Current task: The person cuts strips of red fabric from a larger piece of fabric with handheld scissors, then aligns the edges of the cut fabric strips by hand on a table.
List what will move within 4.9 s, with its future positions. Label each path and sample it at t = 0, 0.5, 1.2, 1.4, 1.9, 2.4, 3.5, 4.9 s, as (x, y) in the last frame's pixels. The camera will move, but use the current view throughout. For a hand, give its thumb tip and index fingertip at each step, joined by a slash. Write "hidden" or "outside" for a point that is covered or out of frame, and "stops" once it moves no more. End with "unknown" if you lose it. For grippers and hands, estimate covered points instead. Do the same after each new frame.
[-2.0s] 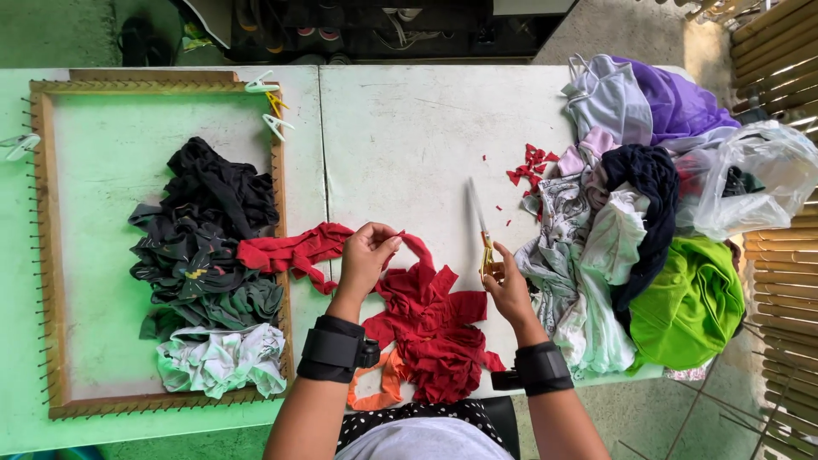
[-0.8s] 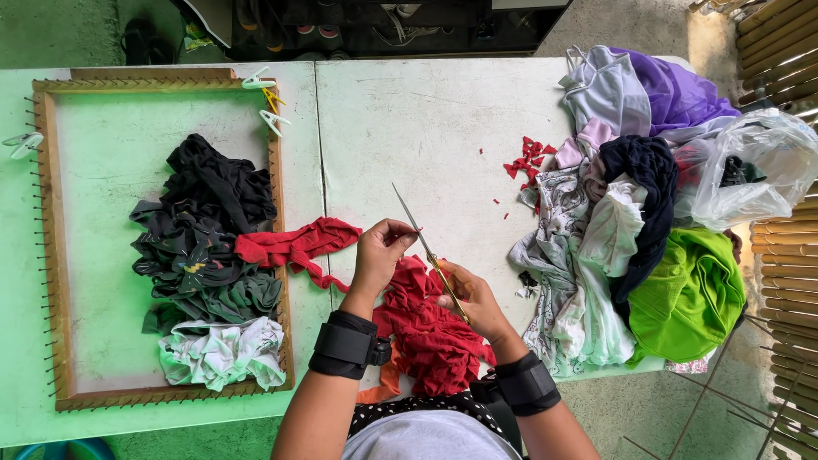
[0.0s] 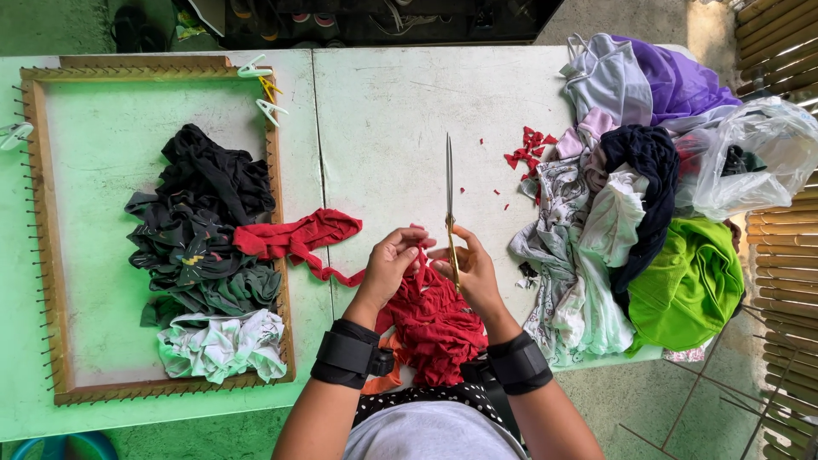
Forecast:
gold-handled scissors: (450, 222) (444, 210) (434, 256) (432, 255) (448, 241) (490, 212) (492, 223) (492, 223)
long knotted red fabric strip: (303, 236) (302, 235) (304, 235) (303, 234) (320, 233) (318, 228) (307, 244) (306, 258)
left hand: (416, 245)/(425, 234) (423, 252)/(426, 241) (412, 232)/(410, 227) (411, 231)/(408, 226) (317, 238)/(312, 232) (323, 238)/(331, 218) (202, 223)/(200, 214) (222, 266)/(232, 262)
right hand: (436, 264)/(449, 229) (431, 250)/(448, 215) (433, 298)/(438, 262) (434, 295)/(439, 263) (452, 273)/(456, 243) (484, 250)/(492, 215) (464, 279)/(461, 275) (453, 278)/(455, 278)

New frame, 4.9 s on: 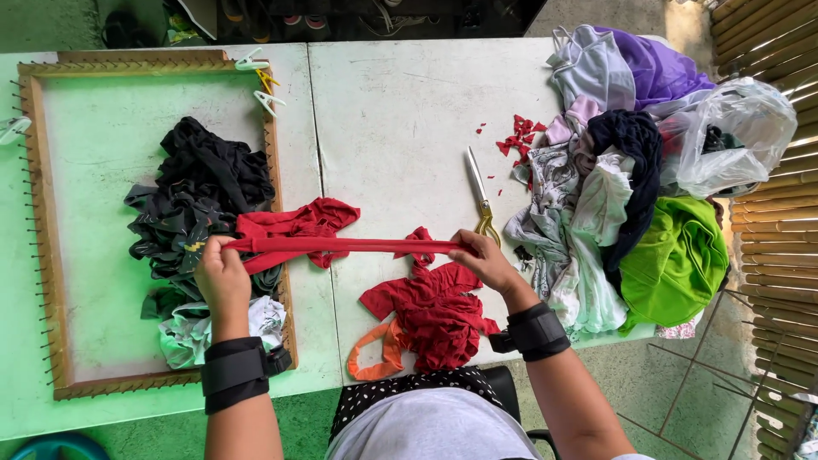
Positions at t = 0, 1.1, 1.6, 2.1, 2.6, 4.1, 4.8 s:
short red fabric strip: hidden hidden hidden hidden (427, 246) (435, 222) (463, 228)
left hand: (224, 245)/(233, 241) (370, 245)/(363, 249) (379, 252)/(376, 222) (418, 244)/(416, 239) (383, 236)/(377, 245) (363, 237)/(369, 229) (397, 241)/(397, 242)
right hand: (450, 254)/(452, 254) (438, 241)/(437, 237) (412, 249)/(408, 228) (424, 238)/(422, 216) (435, 240)/(437, 230) (433, 228)/(435, 225) (485, 228)/(485, 222)

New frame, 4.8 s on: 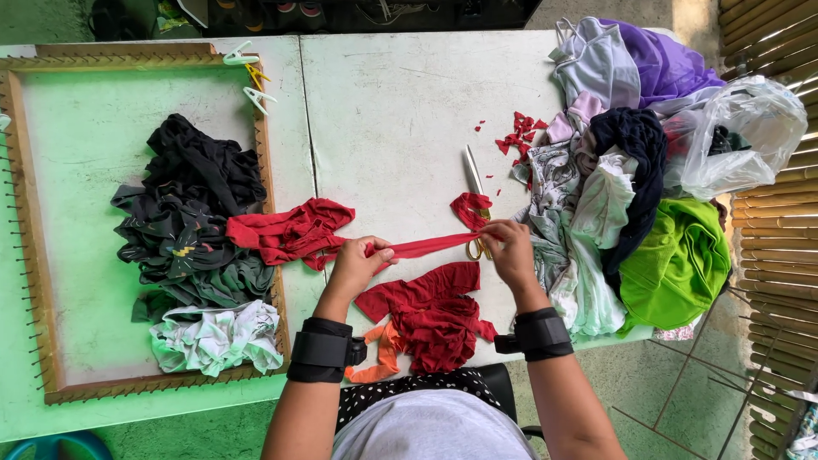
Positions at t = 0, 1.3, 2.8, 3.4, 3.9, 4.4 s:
short red fabric strip: (460, 238) (472, 219) stops
left hand: (392, 251)/(391, 252) (402, 270)/(380, 214) (413, 243)/(410, 244) (412, 241)/(408, 237) (406, 236)/(406, 236) (402, 236)/(404, 235)
right hand: (483, 237)/(482, 231) (411, 247)/(406, 251) (420, 241)/(415, 232) (426, 229)/(425, 234) (418, 258)/(412, 235) (416, 257)/(415, 251)

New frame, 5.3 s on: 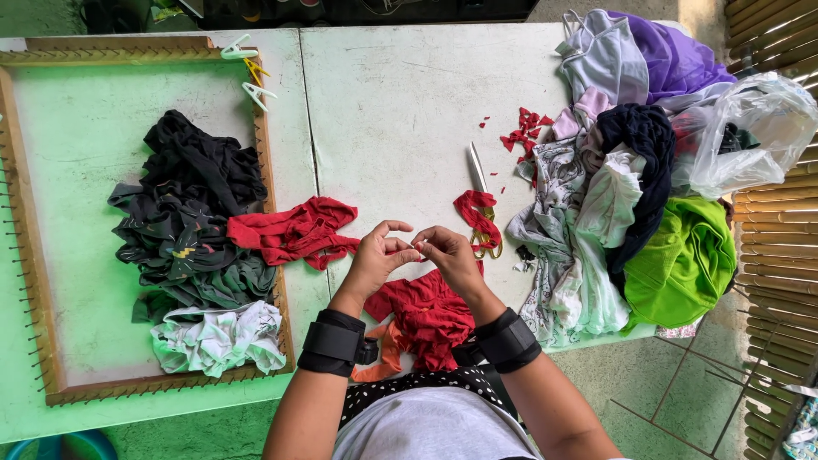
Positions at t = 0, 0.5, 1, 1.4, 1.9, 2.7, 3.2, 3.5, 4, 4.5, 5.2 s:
long knotted red fabric strip: (298, 231) (297, 234) (296, 233) (296, 232) (299, 234) (297, 236) (298, 237) (296, 238) (297, 240) (294, 239) (315, 232)
short red fabric strip: (477, 215) (475, 215) (476, 215) (476, 215) (479, 215) (476, 216) (477, 218) (476, 219) (475, 221) (474, 218) (395, 255)
left hand: (416, 252)/(412, 234) (413, 248)/(410, 247) (415, 252)/(414, 250) (411, 246)/(411, 244) (414, 244)/(414, 249) (405, 235)/(403, 238) (415, 241)/(411, 240) (412, 259)/(405, 260) (417, 259)/(424, 255) (399, 255)/(400, 258) (315, 237)/(313, 233)
right hand: (419, 244)/(415, 243) (420, 247)/(412, 231) (417, 242)/(419, 241) (417, 248)/(418, 243) (423, 248)/(421, 239) (418, 253)/(420, 252) (416, 250)/(412, 251) (421, 261)/(421, 262) (425, 254)/(430, 260) (427, 257)/(426, 260) (463, 250)/(463, 238)

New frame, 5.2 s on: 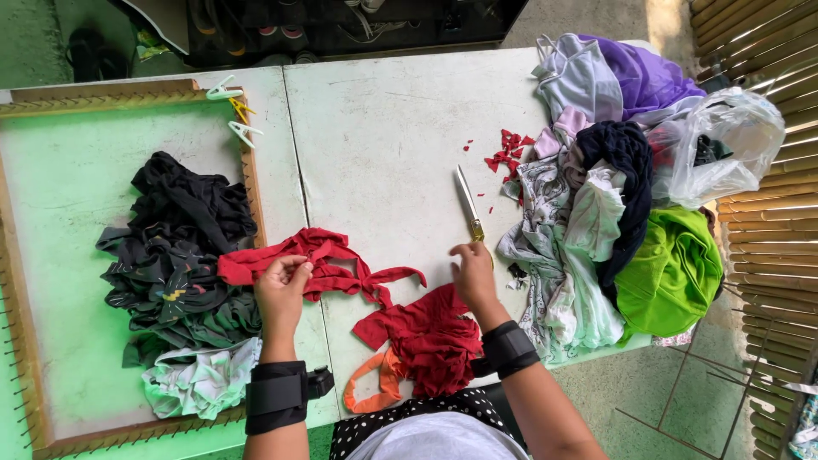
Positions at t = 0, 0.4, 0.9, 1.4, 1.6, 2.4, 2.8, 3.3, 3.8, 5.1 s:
gold-handled scissors: (474, 224) (473, 225) (419, 264) (420, 262) (428, 256) (436, 217) (434, 257) (420, 260) (433, 249) (461, 236)
long knotted red fabric strip: (307, 259) (286, 270) (283, 272) (288, 266) (287, 265) (290, 264) (288, 266) (286, 268) (285, 263) (312, 263)
short red fabric strip: (387, 276) (387, 276) (386, 278) (392, 273) (395, 272) (410, 250) (402, 273) (403, 274) (405, 268) (393, 252)
left hand: (307, 264)/(305, 260) (359, 246)/(357, 242) (380, 238)/(378, 238) (394, 237)/(394, 236) (395, 236)/(394, 236) (413, 260)/(421, 247) (397, 238)/(396, 232) (401, 238)/(402, 235) (399, 234)/(398, 233) (308, 236)/(302, 219)
right hand: (454, 266)/(453, 254) (468, 257)/(476, 234) (428, 313)/(424, 267) (427, 307)/(426, 266) (432, 300)/(434, 263) (424, 258)/(440, 223) (434, 298)/(435, 259) (423, 300)/(424, 265) (429, 282)/(436, 255) (414, 265)/(413, 260)

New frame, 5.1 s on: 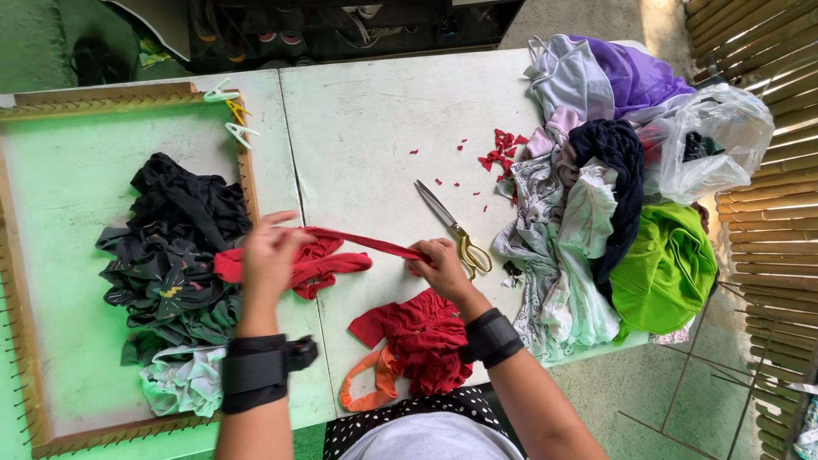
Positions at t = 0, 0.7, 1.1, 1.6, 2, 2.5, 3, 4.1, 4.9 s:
long knotted red fabric strip: (307, 258) (306, 268) (282, 269) (276, 271) (276, 272) (286, 265) (279, 272) (278, 282) (278, 281)
short red fabric strip: (387, 248) (399, 266) (425, 266) (401, 275) (379, 265) (343, 274) (341, 281) (382, 307) (404, 292)
wide red fabric strip: (390, 314) (390, 314) (390, 314) (390, 314) (390, 314) (406, 310) (397, 312) (437, 308) (453, 297)
left hand: (303, 231)/(297, 215) (291, 260)/(293, 242) (420, 263)/(422, 260) (390, 283)/(379, 272) (421, 268)/(429, 247) (299, 259)/(306, 268) (382, 307)/(370, 272) (398, 283)/(401, 292) (435, 299)/(432, 287)
right hand: (408, 261)/(407, 256) (442, 272)/(426, 260) (441, 266)/(436, 248) (424, 266)/(420, 257) (418, 272)/(412, 258) (400, 315)/(392, 294) (418, 287)/(426, 289) (406, 303)/(412, 292) (454, 283)/(453, 280)

